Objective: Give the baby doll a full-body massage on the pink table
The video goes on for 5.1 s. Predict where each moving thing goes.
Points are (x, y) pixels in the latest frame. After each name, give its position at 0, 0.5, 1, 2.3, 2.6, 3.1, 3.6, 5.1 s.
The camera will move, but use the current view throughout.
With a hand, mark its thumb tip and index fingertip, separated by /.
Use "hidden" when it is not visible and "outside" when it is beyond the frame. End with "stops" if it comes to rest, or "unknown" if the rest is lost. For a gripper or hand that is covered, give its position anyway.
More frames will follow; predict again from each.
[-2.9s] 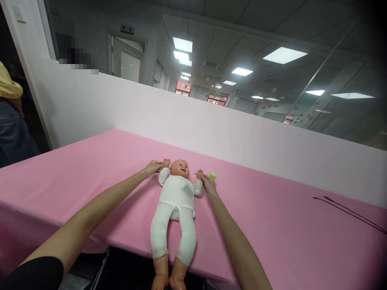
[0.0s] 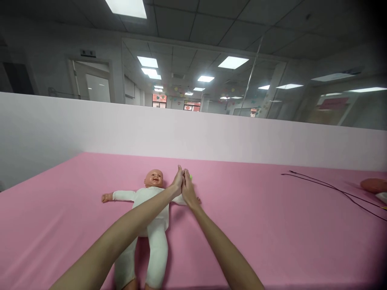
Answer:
left hand: (180, 165)/(191, 171) (141, 179)/(170, 175) unknown
right hand: (183, 176)/(184, 168) (129, 209)/(151, 173) (127, 205)/(139, 179) (152, 216)/(156, 201) (149, 203)/(150, 191) (157, 207)/(165, 197) (149, 208)/(150, 194) (156, 212)/(164, 199)

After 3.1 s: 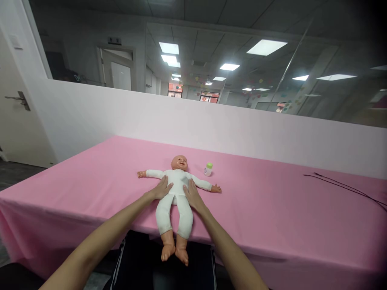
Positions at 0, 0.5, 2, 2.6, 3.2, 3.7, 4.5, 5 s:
left hand: (173, 184)/(168, 176) (184, 182)/(180, 175) (173, 186)/(168, 179) (177, 181)/(171, 175) unknown
right hand: (183, 186)/(189, 180) (177, 186)/(176, 176) (183, 189)/(188, 181) (187, 180)/(188, 175) (219, 188)/(219, 194) (218, 177)/(217, 183) (215, 180)/(218, 186) (182, 183)/(187, 188)

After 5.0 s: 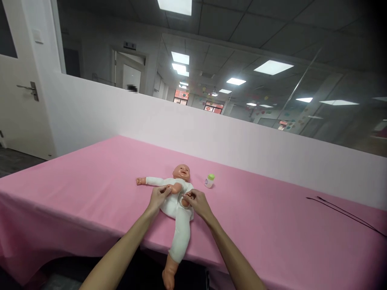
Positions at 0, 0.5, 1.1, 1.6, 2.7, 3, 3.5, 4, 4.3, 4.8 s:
left hand: (174, 186)/(174, 193) (145, 260)/(149, 255) (172, 190)/(174, 193) (145, 246)/(147, 248) (146, 258)/(149, 253) (165, 203)/(167, 205) (153, 231)/(156, 228) (159, 229)/(162, 226) (174, 191)/(175, 193) (148, 260)/(151, 255)
right hand: (183, 193)/(187, 199) (218, 192)/(219, 201) (186, 191)/(190, 197) (218, 192)/(219, 201) (219, 191)/(220, 200) (204, 184)/(205, 190) (218, 184)/(218, 191) (214, 182)/(213, 188) (185, 194)/(187, 198) (218, 195)/(218, 203)

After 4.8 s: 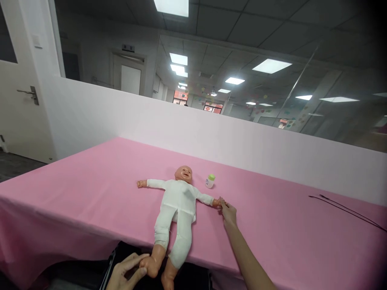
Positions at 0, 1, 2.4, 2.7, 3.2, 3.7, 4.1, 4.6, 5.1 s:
left hand: (149, 262)/(151, 257) (146, 265)/(150, 259) (150, 279)/(154, 266) (148, 243)/(152, 234) (149, 185)/(148, 180) (151, 183)/(148, 179) (166, 172)/(164, 174) (172, 175)/(172, 179) (175, 177)/(173, 177)
right hand: (219, 195)/(219, 203) (221, 197)/(220, 204) (220, 197)/(223, 199) (203, 245)/(198, 252) (197, 263)/(179, 261) unknown

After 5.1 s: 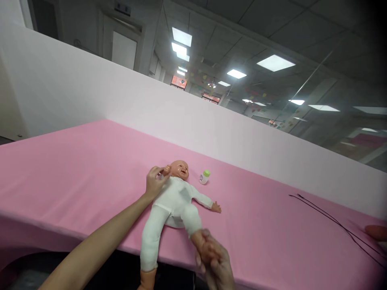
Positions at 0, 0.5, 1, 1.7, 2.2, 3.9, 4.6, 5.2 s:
left hand: (169, 173)/(167, 173) (168, 172)/(164, 179) (156, 165)/(156, 171) (146, 163)/(147, 171) (175, 189)/(174, 186) (157, 165)/(156, 169) (146, 161)/(145, 170) (172, 180)/(168, 181)
right hand: (205, 246)/(199, 228) (200, 238)/(195, 223) (204, 259)/(200, 239) outside/(191, 276) (186, 220)/(187, 207) (194, 287)/(191, 260) outside/(188, 287) (181, 227)/(181, 214)

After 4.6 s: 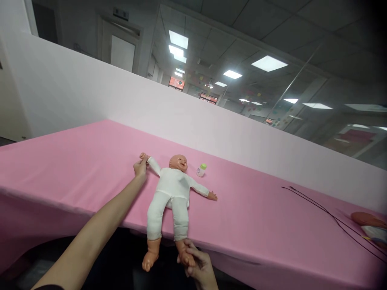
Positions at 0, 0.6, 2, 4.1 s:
left hand: (148, 154)/(148, 162) (172, 170)/(168, 171) (156, 157)/(155, 161) (150, 158)/(147, 154)
right hand: (191, 273)/(188, 251) (181, 204)/(181, 196) (188, 261)/(188, 243) (220, 270)/(202, 243)

